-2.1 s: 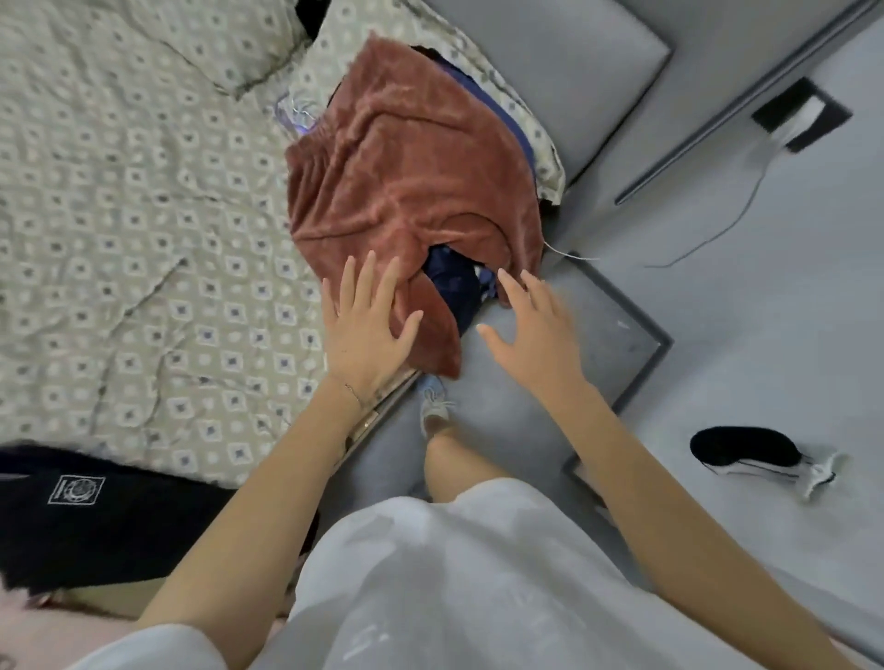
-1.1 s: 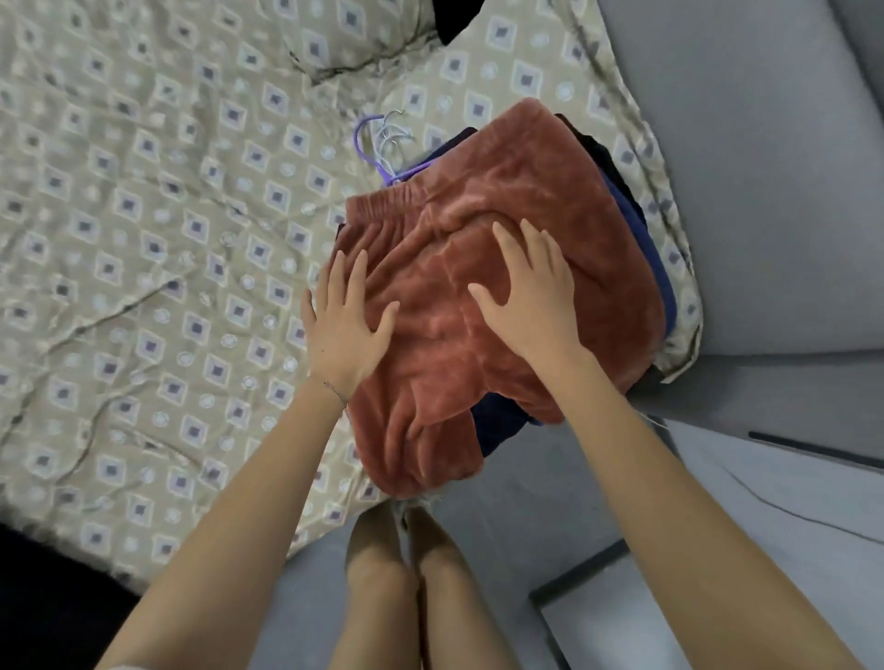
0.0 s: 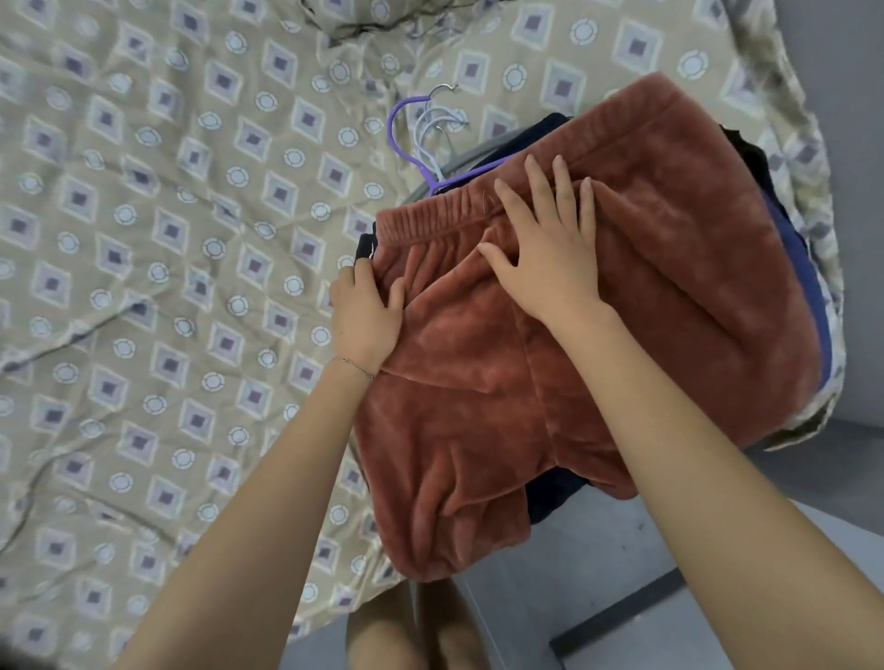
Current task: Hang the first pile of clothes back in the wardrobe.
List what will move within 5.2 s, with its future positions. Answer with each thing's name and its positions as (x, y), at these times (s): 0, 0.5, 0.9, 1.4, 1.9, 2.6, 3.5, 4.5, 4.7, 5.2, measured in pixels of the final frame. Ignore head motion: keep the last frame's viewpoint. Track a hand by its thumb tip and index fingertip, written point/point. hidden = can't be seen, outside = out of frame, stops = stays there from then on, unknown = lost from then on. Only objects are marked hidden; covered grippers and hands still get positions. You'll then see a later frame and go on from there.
rust fleece pants on purple hanger: (566, 325) (555, 335) (524, 419) (504, 641) outside outside outside outside outside outside
left hand: (397, 283)/(375, 283) (379, 285)/(381, 308) (313, 423)/(318, 469) outside outside outside outside outside unknown
right hand: (484, 239)/(504, 177) (497, 212)/(530, 164) (496, 264)/(516, 217) (680, 638)/outside outside outside outside outside unknown

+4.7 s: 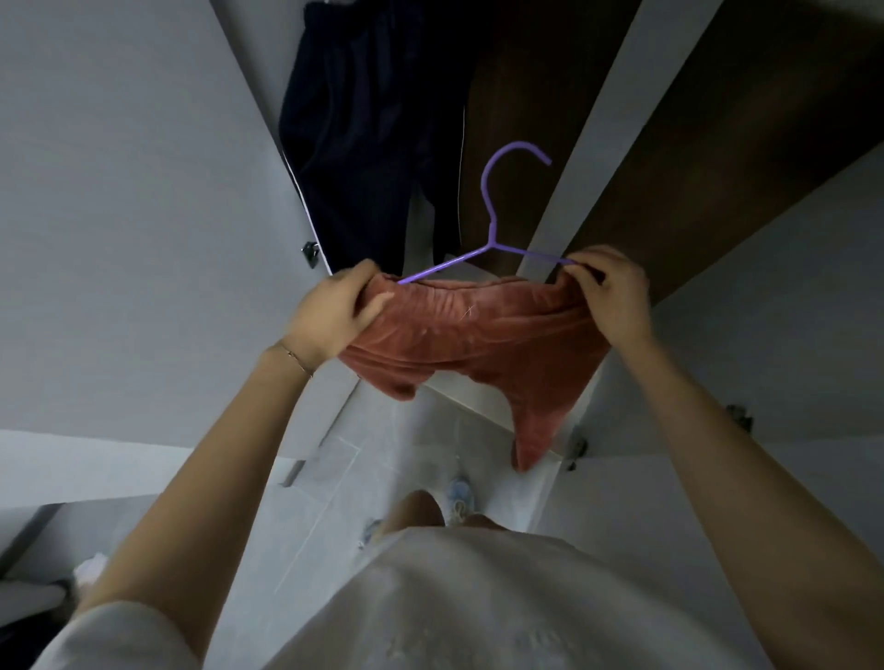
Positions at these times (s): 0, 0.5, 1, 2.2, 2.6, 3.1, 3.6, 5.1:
rust fleece pants on purple hanger: (472, 343) (443, 296) (428, 176) (397, 141) (394, 152) stops
left hand: (390, 294)/(377, 289) (375, 231)/(362, 230) (353, 106)/(341, 115) (332, 62)/(321, 61) (357, 180)/(332, 143) (286, 419)/(244, 393) outside outside
right hand: (574, 267)/(568, 262) (544, 205)/(541, 192) (506, 146)/(532, 104) (471, 188)/(486, 136) (435, 228)/(436, 179) (338, 396)/(317, 347) outside outside

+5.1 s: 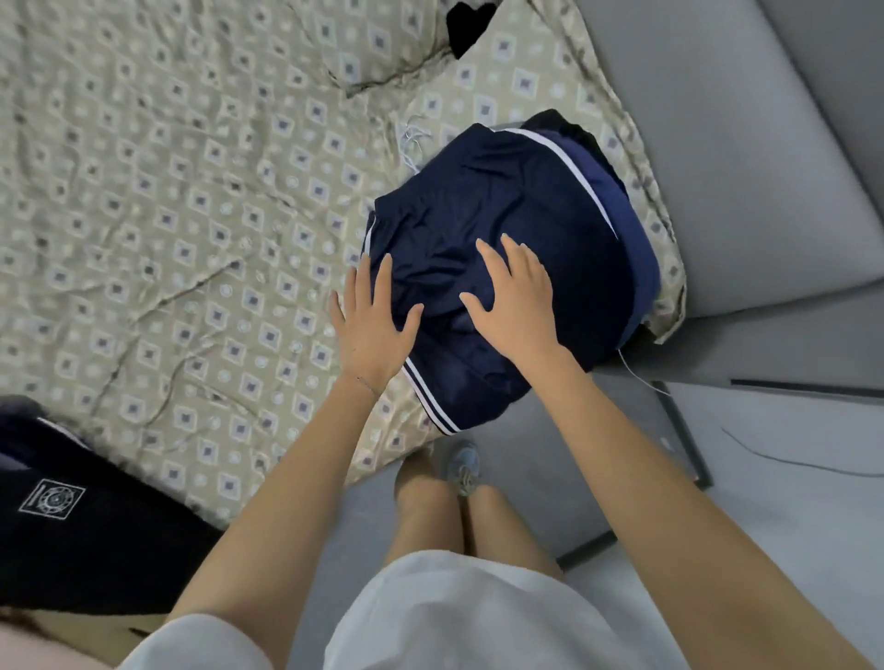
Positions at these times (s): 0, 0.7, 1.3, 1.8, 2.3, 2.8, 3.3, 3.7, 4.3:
navy white-striped pants on white hanger: (490, 269) (490, 269) (503, 258) (482, 260) (468, 310) (439, 412) (548, 575) outside outside
left hand: (417, 303)/(383, 259) (395, 238)/(370, 219) (404, 227)/(384, 229) (387, 219)/(395, 230) (398, 270)/(406, 256) (399, 397)/(405, 393) (541, 595)/(548, 576) outside outside
right hand: (465, 292)/(483, 242) (430, 222)/(437, 182) (437, 209)/(442, 171) (427, 200)/(438, 163) (461, 241)/(487, 220) (492, 415)/(529, 427) outside outside outside

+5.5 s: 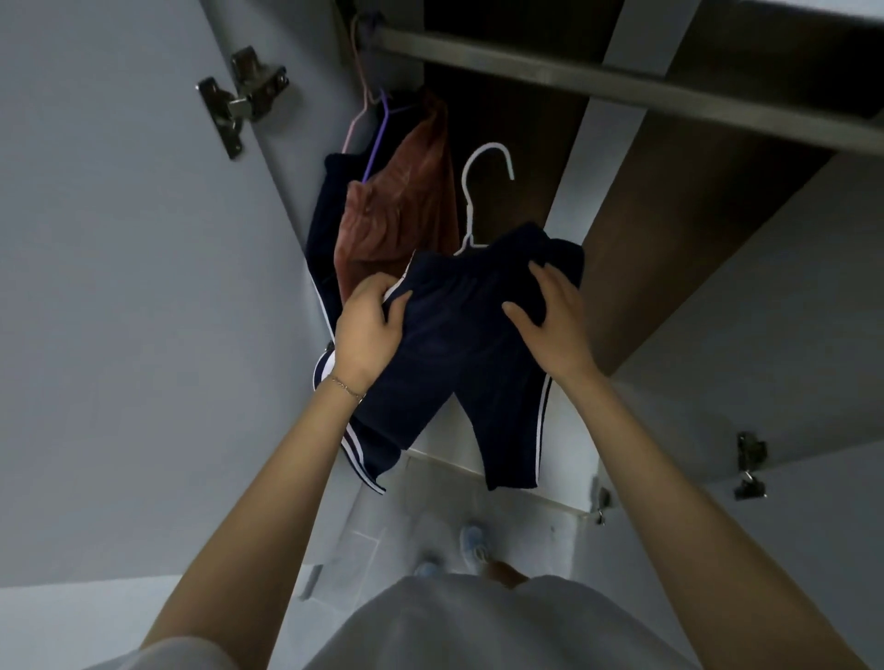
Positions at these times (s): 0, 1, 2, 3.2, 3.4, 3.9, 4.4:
navy white-striped pants on white hanger: (463, 338) (414, 276) (404, 289) (408, 372) stops
left hand: (402, 289)/(406, 292) (400, 195)/(402, 205) (372, 194)/(374, 185) outside outside outside unknown
right hand: (507, 299)/(532, 262) (500, 248)/(515, 209) (491, 266)/(504, 220) (255, 664)/(226, 605) outside outside outside

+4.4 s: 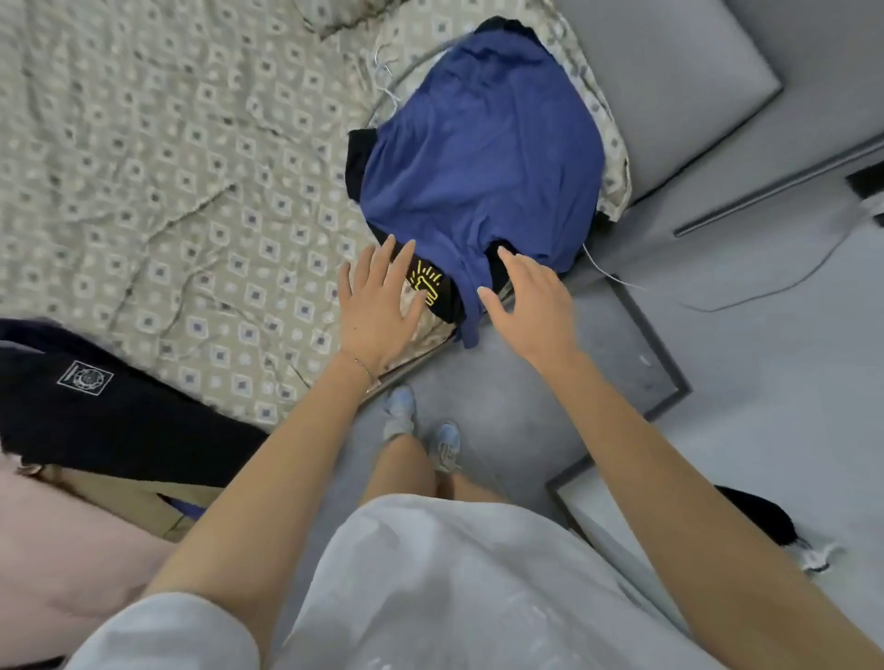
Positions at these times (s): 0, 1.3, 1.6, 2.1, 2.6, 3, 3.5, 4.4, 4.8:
blue pants on white hanger: (483, 166) (483, 166) (483, 166) (496, 172) (473, 180) (470, 220) (554, 338) outside outside
left hand: (417, 293)/(404, 248) (390, 148)/(369, 137) (384, 148)/(377, 151) (389, 148)/(386, 145) (396, 118)/(399, 132) (422, 148)/(419, 162) (562, 267)/(546, 271) outside outside
right hand: (485, 289)/(506, 255) (415, 115)/(416, 89) (415, 106)/(410, 81) (424, 96)/(429, 102) (455, 84)/(463, 92) (498, 132)/(501, 147) (625, 328)/(615, 339) outside outside

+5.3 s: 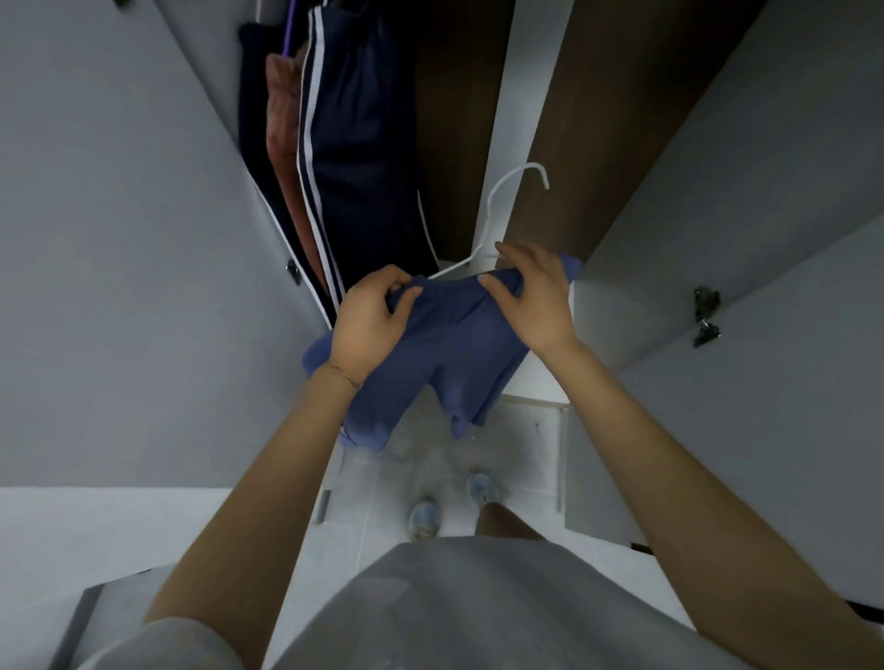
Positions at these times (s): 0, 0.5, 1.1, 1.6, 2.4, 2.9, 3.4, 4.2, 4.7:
blue pants on white hanger: (442, 345) (449, 236) (421, 152) (383, 151) (377, 162) (377, 162) (377, 162) hidden hidden
left hand: (410, 289)/(409, 296) (400, 160)/(403, 168) (367, 54)/(370, 63) (322, 46)/(326, 50) (343, 180)/(324, 143) (288, 462)/(254, 447) outside outside outside
right hand: (485, 274)/(497, 252) (511, 199)/(523, 165) (487, 173)/(496, 127) (472, 159)/(479, 105) (419, 216)/(414, 166) (327, 427)/(301, 384) outside outside outside

